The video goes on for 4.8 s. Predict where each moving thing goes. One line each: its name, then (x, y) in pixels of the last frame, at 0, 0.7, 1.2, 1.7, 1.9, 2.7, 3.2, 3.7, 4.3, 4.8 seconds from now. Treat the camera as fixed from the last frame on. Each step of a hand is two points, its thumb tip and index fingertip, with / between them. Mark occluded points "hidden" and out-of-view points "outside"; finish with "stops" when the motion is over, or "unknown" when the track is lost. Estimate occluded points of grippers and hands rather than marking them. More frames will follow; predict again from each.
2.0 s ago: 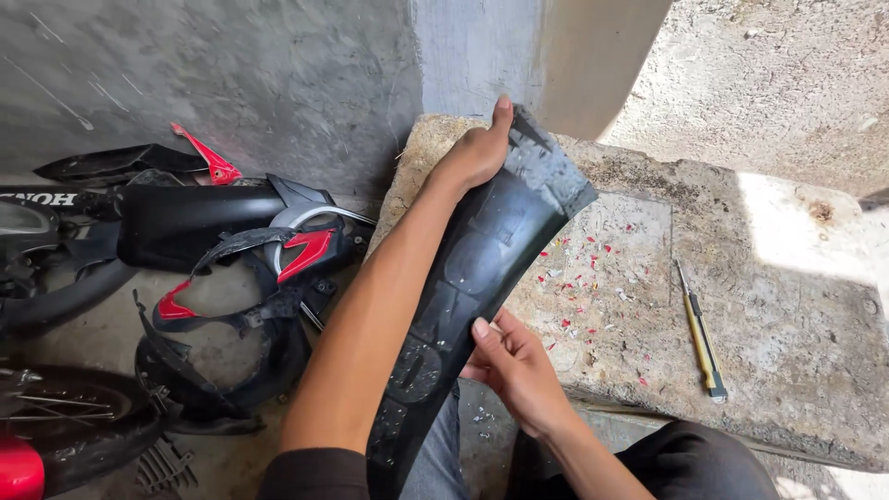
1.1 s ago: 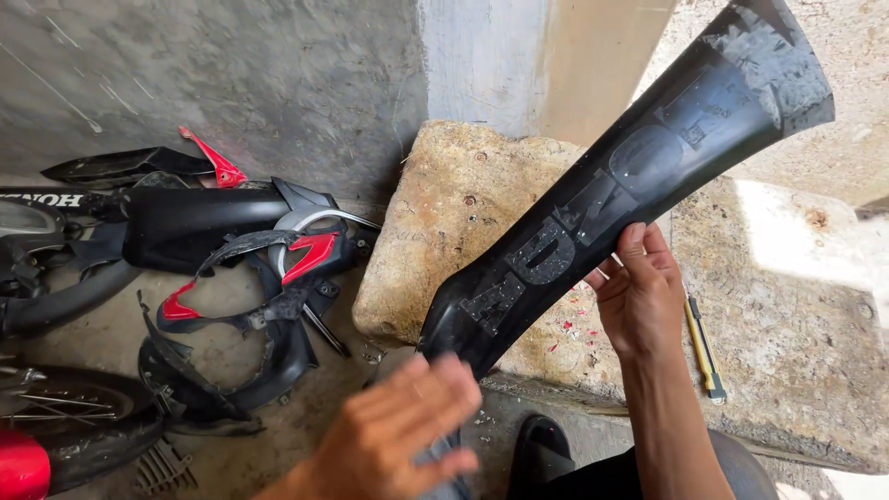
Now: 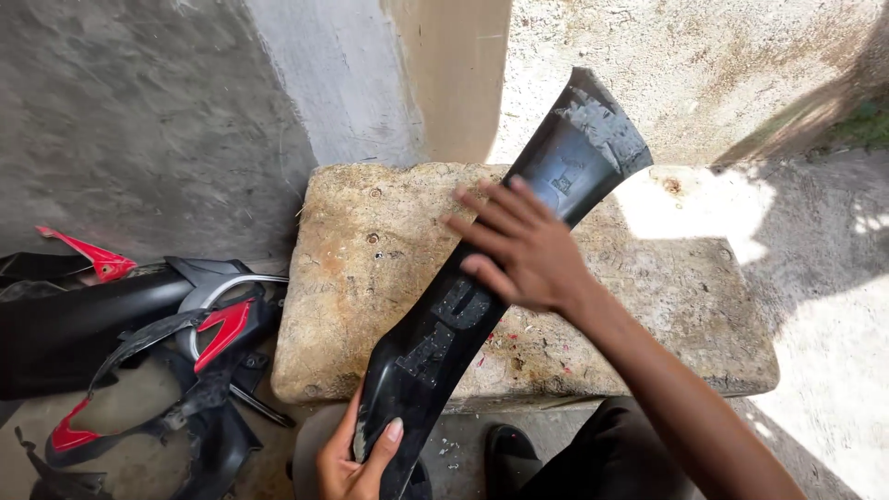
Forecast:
black fairing panel with scraped-off lettering: (486, 271) (462, 237) (540, 221) (533, 210) (545, 200) outside (850, 445) (793, 465) (771, 473) (773, 471)
left hand: (399, 434)/(375, 374) (448, 404)/(408, 365) (486, 233)/(466, 200) (511, 233)/(504, 189) (525, 227)/(518, 181) (812, 415)/(834, 364) (779, 465)/(794, 437) (718, 469)/(743, 461) (686, 479)/(712, 480) (687, 482)/(706, 466)
right hand: (467, 265)/(445, 215) (391, 300)/(503, 242) (482, 252)/(554, 204) (483, 251)/(554, 198) (496, 244)/(566, 192) (798, 413)/(888, 401) (767, 465)/(836, 459) (723, 470)/(788, 477) (712, 478)/(769, 487) (712, 470)/(770, 486)

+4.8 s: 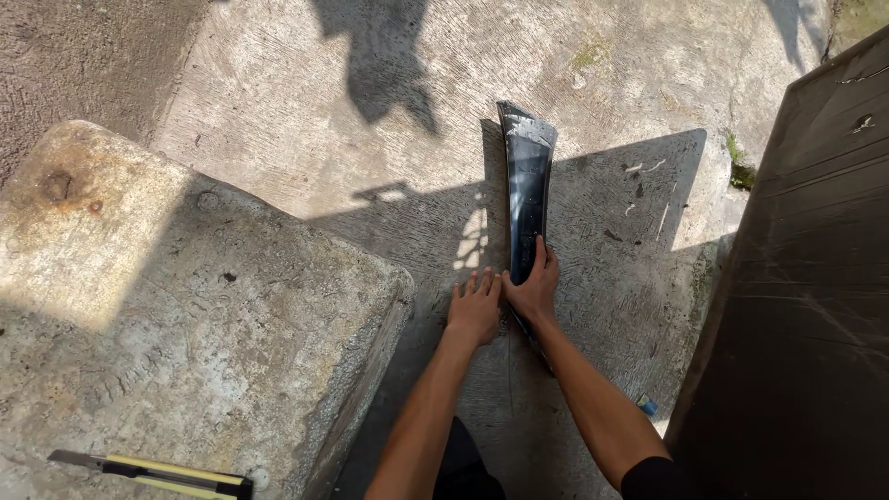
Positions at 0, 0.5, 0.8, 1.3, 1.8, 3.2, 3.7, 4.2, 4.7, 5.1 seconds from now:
black fairing panel with scraped-off lettering: (526, 229) (519, 245) (479, 365) (479, 365) hidden hidden hidden hidden hidden hidden
left hand: (496, 310)/(497, 277) (495, 305)/(482, 275) (449, 349)/(431, 310) outside outside outside outside outside outside outside
right hand: (504, 270)/(539, 234) (494, 264)/(523, 233) (439, 257)/(450, 240) (140, 491)/(144, 462) outside outside outside outside outside outside

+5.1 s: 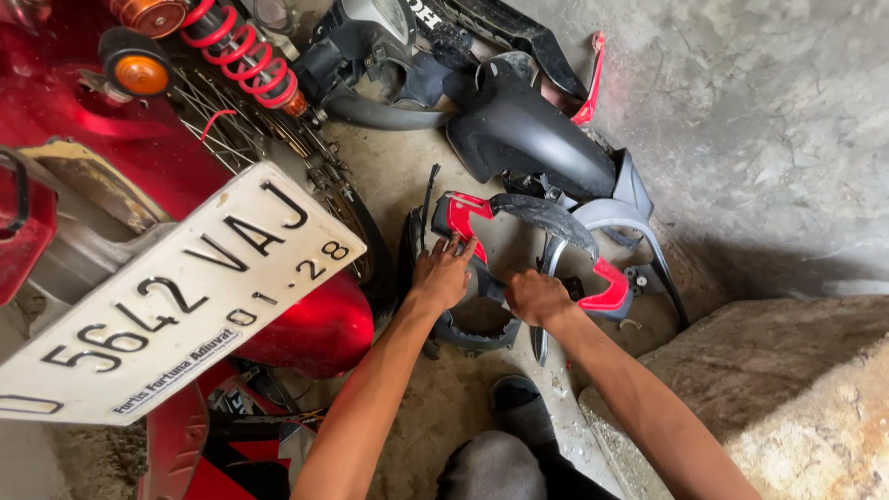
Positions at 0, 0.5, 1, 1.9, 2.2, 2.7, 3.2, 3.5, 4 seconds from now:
black HONDA fairing panel with red tip: (525, 35) (525, 35) (525, 35) (449, 78) (444, 77) (463, 80) outside outside (554, 74)
black and red headlight cowl: (531, 253) (525, 276) (380, 188) stops
left hand: (466, 275)/(473, 238) (465, 233)/(455, 212) (470, 220)/(458, 198) (486, 198)/(466, 171) (494, 203)/(479, 169) (500, 202)/(482, 168) (496, 162)/(474, 125) (503, 144)/(481, 103) (525, 175)/(499, 88)
right hand: (519, 301)/(522, 298) (479, 250)/(484, 243) (520, 173)/(532, 150) (518, 155)/(550, 124) (511, 140)/(539, 104) (510, 144)/(546, 109) (521, 105)/(559, 72) (532, 83)/(569, 58) (683, 117)/(697, 107)

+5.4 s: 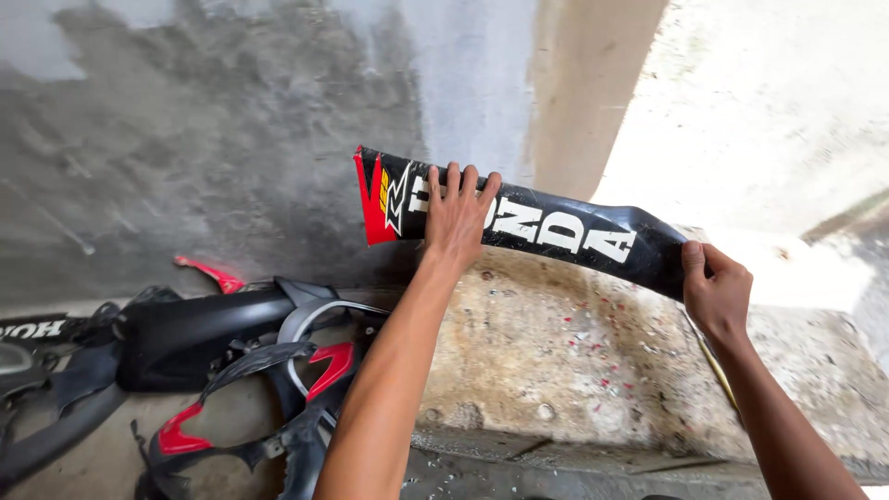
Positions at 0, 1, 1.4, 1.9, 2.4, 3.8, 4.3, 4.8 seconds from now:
black HONDA fairing panel with red tip: (521, 219) (635, 320) (635, 323) (628, 323) (658, 328) (662, 317) (661, 325) (671, 323)
yellow utility knife: (714, 364) (714, 364) (714, 364) (714, 364) (714, 364) (742, 382) (703, 327) (690, 372)
left hand: (459, 227)/(490, 172) (615, 262)/(651, 259) (600, 269)/(660, 264) (593, 275)/(659, 254) (618, 271)/(616, 246) (686, 394)/(646, 313) (679, 409)/(625, 327) (681, 390)/(623, 319)
right hand: (689, 243)/(675, 259) (683, 410)/(671, 406) (678, 404)/(675, 411) (664, 388)/(678, 406) (683, 385)/(659, 399) (740, 398)/(747, 381) (713, 350)/(700, 332) (691, 381)/(677, 365)

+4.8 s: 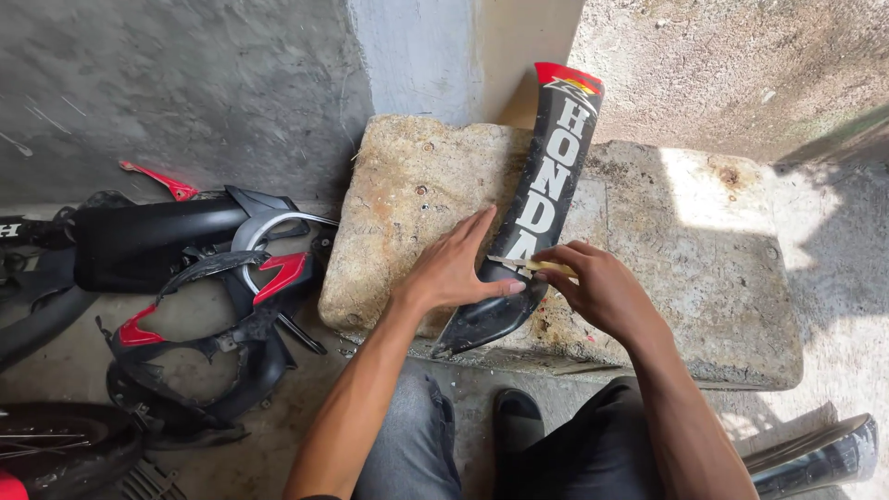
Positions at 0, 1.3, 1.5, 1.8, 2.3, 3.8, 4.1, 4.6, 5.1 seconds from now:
black HONDA fairing panel with red tip: (535, 212) (524, 205) (526, 211) (526, 211) (522, 215) (483, 218) stops
yellow utility knife: (542, 267) (534, 233) (523, 242) (524, 242) (522, 240) (500, 283) (503, 289) stops
left hand: (526, 286)/(493, 208) (466, 271)/(460, 265) (526, 290)/(475, 227) (516, 313)/(477, 234) (521, 306)/(481, 230) (492, 294)/(458, 223) stops
right hand: (542, 277)/(536, 260) (529, 237)/(531, 221) (518, 251)/(521, 230) (520, 251)/(521, 233) (520, 247)/(520, 231) (501, 294)/(490, 283) (501, 301)/(492, 292) (504, 298)/(497, 291) (507, 301)/(499, 295)

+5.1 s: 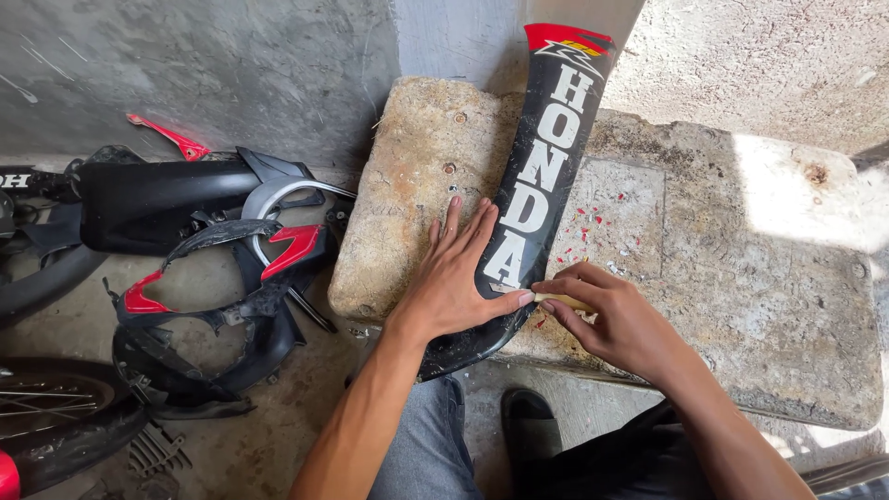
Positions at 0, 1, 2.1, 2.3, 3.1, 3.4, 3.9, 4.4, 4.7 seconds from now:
yellow utility knife: (550, 297) (550, 302) (547, 300) (545, 303) (543, 304) (538, 308) (541, 310) (542, 313) (535, 311)
right hand: (547, 306)/(537, 297) (551, 308)/(538, 301) (547, 309)/(533, 297) (545, 308)/(533, 299) (544, 312)/(529, 301) (541, 313)/(527, 300) (536, 311)/(524, 298) stops

